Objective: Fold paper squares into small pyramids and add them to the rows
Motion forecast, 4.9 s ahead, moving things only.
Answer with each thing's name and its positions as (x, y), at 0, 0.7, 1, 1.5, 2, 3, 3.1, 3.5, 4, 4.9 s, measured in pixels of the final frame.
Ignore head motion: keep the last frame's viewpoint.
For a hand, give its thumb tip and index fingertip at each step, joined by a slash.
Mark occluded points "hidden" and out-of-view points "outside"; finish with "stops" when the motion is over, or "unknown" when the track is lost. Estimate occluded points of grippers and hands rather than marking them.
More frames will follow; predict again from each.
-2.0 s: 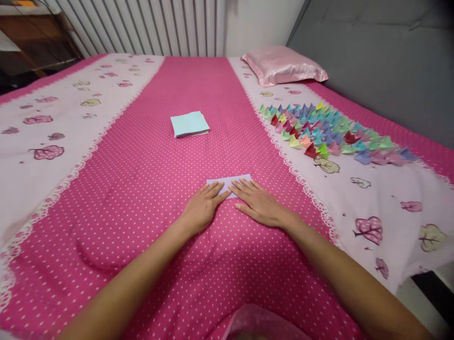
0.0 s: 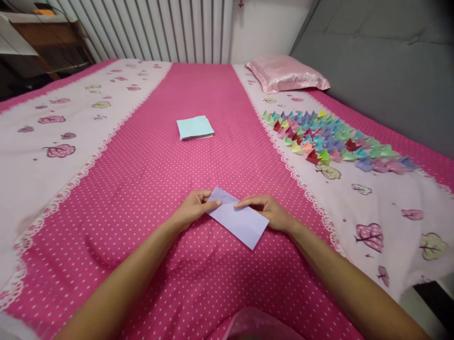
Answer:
lavender origami paper: (238, 218) (231, 195) (230, 195) (230, 195) (231, 194) (235, 189) (235, 190) (232, 194) (236, 198) (221, 194)
left hand: (224, 203)/(225, 205) (221, 201)/(232, 197) (233, 208)/(233, 199) (236, 211)/(231, 201) (230, 201)/(228, 200) (227, 203)/(217, 185) (233, 210)/(221, 185) (235, 214)/(225, 182) (236, 217)/(225, 181) (214, 189)/(218, 185)
right hand: (243, 212)/(234, 207) (237, 204)/(237, 210) (237, 204)/(240, 205) (237, 206)/(245, 192) (240, 199)/(243, 190) (248, 193)/(250, 194) (248, 194)/(250, 195) (244, 199)/(243, 198) (244, 198)/(247, 184) (246, 212)/(232, 201)

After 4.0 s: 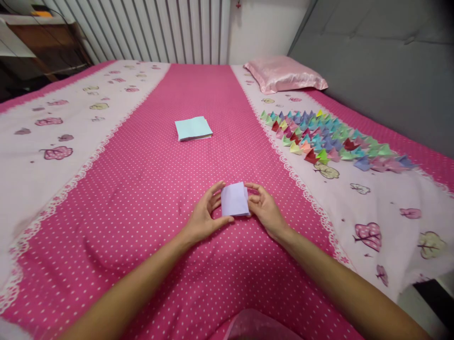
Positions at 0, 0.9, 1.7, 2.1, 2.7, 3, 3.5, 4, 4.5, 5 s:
lavender origami paper: (235, 199) (220, 195) (219, 192) (221, 193) (221, 190) (224, 192) (218, 186) (214, 186) (224, 205) (234, 203)
left hand: (234, 218)/(223, 182) (212, 190)/(217, 186) (224, 203)/(228, 195) (234, 210)/(232, 200) (231, 203)/(232, 206) (232, 204)/(232, 209) (227, 200)/(227, 202) (227, 200)/(225, 201) (212, 199)/(214, 196) (222, 209)/(227, 210)
right hand: (242, 199)/(245, 185) (244, 213)/(230, 202) (240, 203)/(240, 205) (240, 201)/(248, 204) (241, 201)/(250, 192) (236, 208)/(242, 194) (244, 197)/(247, 190) (244, 195)/(244, 189) (236, 211)/(246, 178) (248, 204)/(239, 208)

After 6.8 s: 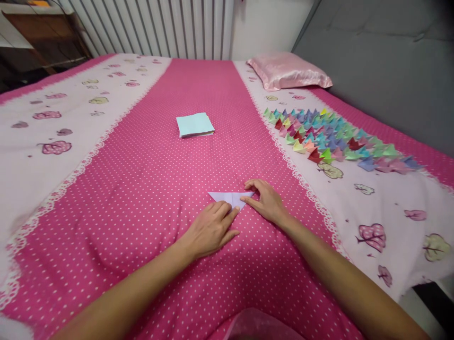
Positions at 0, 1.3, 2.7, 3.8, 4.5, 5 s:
lavender origami paper: (233, 199) (235, 200) (231, 206) (242, 236) (241, 234) (243, 228)
left hand: (242, 234)/(240, 210) (239, 235)/(237, 213) (231, 213)/(231, 215) (232, 241)/(229, 242) (233, 241)/(229, 242) (235, 230)/(230, 233)
right hand: (242, 197)/(245, 190) (259, 192)/(248, 183) (238, 220)/(245, 203) (242, 224)/(240, 211) (242, 217)/(239, 214) (239, 225)/(233, 205)

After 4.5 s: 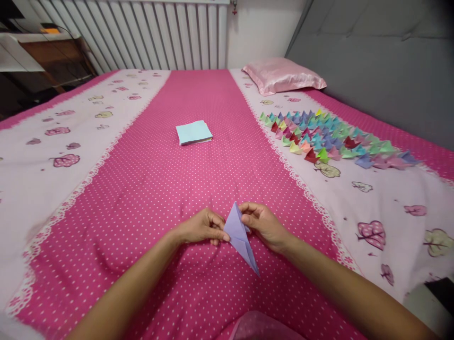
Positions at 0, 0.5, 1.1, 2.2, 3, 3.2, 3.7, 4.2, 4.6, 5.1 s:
lavender origami paper: (240, 235) (241, 229) (243, 213) (233, 212) (231, 209) stops
left hand: (232, 242)/(229, 244) (233, 231)/(229, 235) (254, 231)/(243, 200) (225, 216)/(232, 199) (232, 215)/(228, 194) (233, 218)/(229, 197) (230, 225)/(230, 213) (226, 219)/(226, 207) (225, 214)/(227, 207) (224, 213)/(230, 208)
right hand: (239, 218)/(237, 216) (236, 226)/(230, 207) (244, 213)/(236, 201) (242, 216)/(228, 198) (231, 220)/(229, 194) (232, 221)/(228, 197) (238, 232)/(229, 211) (243, 217)/(236, 202) (242, 214)/(236, 204) (241, 216)/(234, 206)

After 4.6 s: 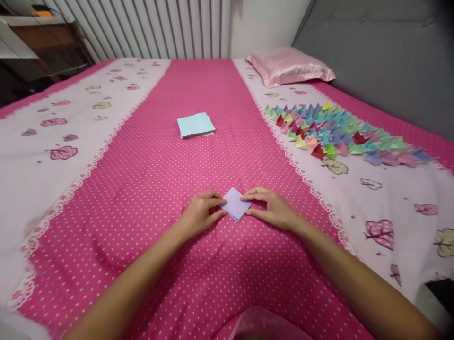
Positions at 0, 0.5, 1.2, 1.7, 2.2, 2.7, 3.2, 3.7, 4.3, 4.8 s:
lavender origami paper: (236, 204) (236, 204) (235, 204) (235, 203) (236, 205) (232, 202) (230, 193) (232, 219) (238, 207) (243, 206)
left hand: (228, 211)/(230, 203) (227, 209)/(233, 204) (223, 201)/(225, 198) (224, 202)/(227, 200) (216, 205)/(228, 200) (215, 208)/(229, 198) (223, 196)/(222, 195) (233, 208)/(235, 197) (223, 215)/(234, 203) (230, 206)/(236, 206)
right hand: (246, 211)/(239, 200) (245, 212)/(238, 202) (244, 199)/(240, 195) (243, 202)/(238, 196) (256, 205)/(237, 197) (247, 200)/(239, 197) (241, 208)/(239, 205) (242, 215)/(230, 207) (244, 209)/(235, 205) (246, 202)/(240, 201)

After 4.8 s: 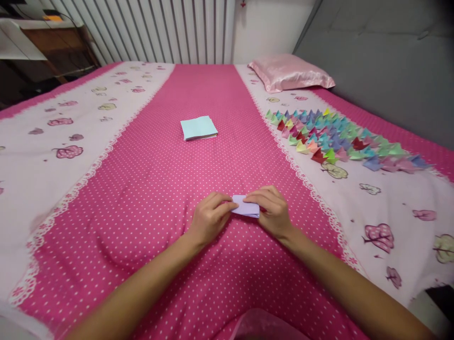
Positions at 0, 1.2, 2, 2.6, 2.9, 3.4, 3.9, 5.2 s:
lavender origami paper: (245, 207) (239, 207) (239, 208) (240, 210) (239, 209) (239, 208) (238, 209) (233, 211)
left hand: (232, 207)/(238, 207) (229, 216)/(234, 207) (230, 206)/(230, 209) (225, 206)/(227, 204) (233, 207)/(231, 205) (220, 209)/(231, 204) (219, 214)/(235, 202) (238, 214)/(234, 218)
right hand: (247, 204)/(242, 202) (253, 213)/(243, 206) (251, 206)/(248, 207) (248, 203)/(246, 201) (241, 207)/(241, 201) (252, 207)/(241, 200) (256, 207)/(241, 198) (243, 215)/(237, 212)

